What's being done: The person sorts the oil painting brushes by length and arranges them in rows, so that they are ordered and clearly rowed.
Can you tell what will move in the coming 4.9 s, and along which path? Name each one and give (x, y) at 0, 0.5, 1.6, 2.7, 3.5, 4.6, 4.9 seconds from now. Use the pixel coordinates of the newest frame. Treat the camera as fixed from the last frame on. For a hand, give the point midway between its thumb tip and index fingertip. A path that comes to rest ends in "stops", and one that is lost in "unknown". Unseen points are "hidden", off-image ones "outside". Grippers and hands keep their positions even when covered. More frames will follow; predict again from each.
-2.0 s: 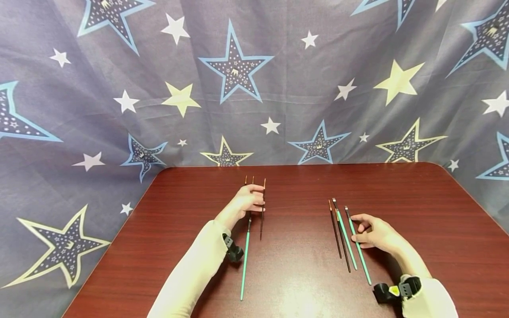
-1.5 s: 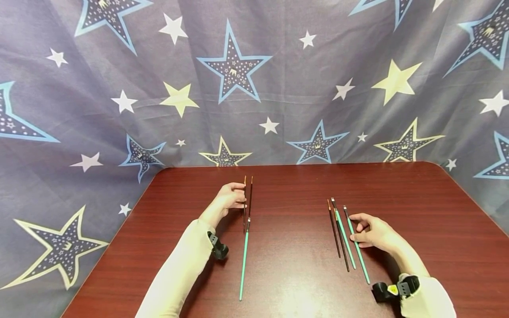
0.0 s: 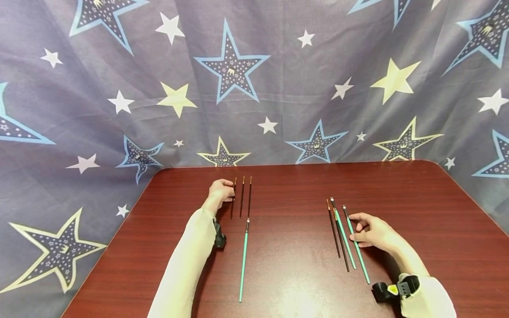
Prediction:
left hand: (229, 188) (231, 190) (239, 188) (300, 207) (327, 219) (325, 220) (321, 220)

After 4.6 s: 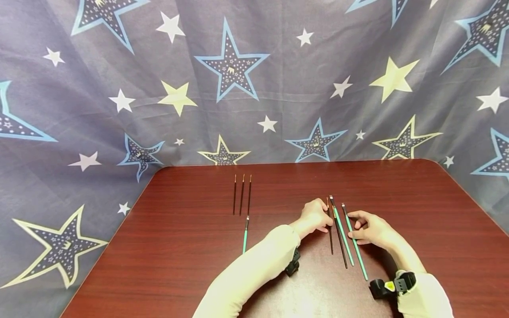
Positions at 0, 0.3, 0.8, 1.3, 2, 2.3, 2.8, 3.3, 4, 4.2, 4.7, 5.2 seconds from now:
thin black paintbrush: (330, 226) (323, 226) (319, 225) (315, 221) (297, 209) (288, 204) (271, 198) (254, 196) (235, 194) (232, 194) stops
left hand: (323, 218) (319, 217) (317, 216) (314, 211) (295, 196) (285, 192) (267, 187) (250, 186) (231, 185) (229, 185) (226, 186) (224, 187)

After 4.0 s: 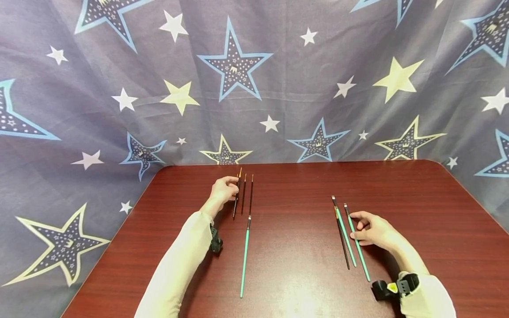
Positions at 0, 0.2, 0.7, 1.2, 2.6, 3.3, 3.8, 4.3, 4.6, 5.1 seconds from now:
left hand: (233, 184) (231, 184) (228, 185) (226, 187) (228, 186) (259, 189) (281, 196) (302, 207) (315, 213) (331, 222)

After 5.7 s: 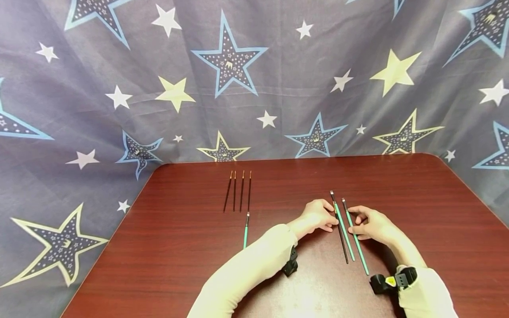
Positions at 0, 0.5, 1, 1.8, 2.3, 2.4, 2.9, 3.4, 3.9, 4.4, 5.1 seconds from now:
thin black paintbrush: (341, 233) (341, 233) (342, 232) (327, 229) (324, 230) (323, 230) (317, 221) (300, 212) (284, 205) (266, 200) (242, 195)
left hand: (331, 217) (330, 218) (331, 217) (324, 216) (323, 216) (323, 216) (316, 207) (300, 194) (282, 187) (263, 182) (238, 177)

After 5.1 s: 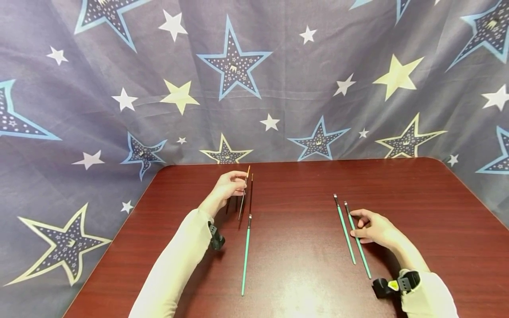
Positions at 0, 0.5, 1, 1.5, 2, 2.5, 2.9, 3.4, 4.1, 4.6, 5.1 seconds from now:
thin black paintbrush: (244, 197) (228, 194) stops
left hand: (241, 179) (225, 179) (219, 181) (219, 181) (221, 183) (222, 184) (221, 182) (237, 177) (269, 188) (291, 196) (315, 207)

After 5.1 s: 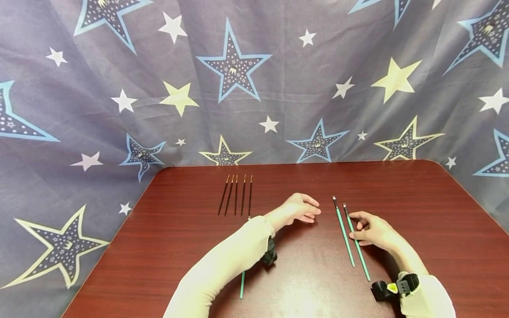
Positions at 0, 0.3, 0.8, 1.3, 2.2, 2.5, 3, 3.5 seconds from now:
teal-handled paintbrush: (344, 231) (344, 231) (344, 231) (344, 231) (335, 229) (335, 228) (333, 228) (331, 227)
left hand: (314, 208) (328, 214) (334, 215) stops

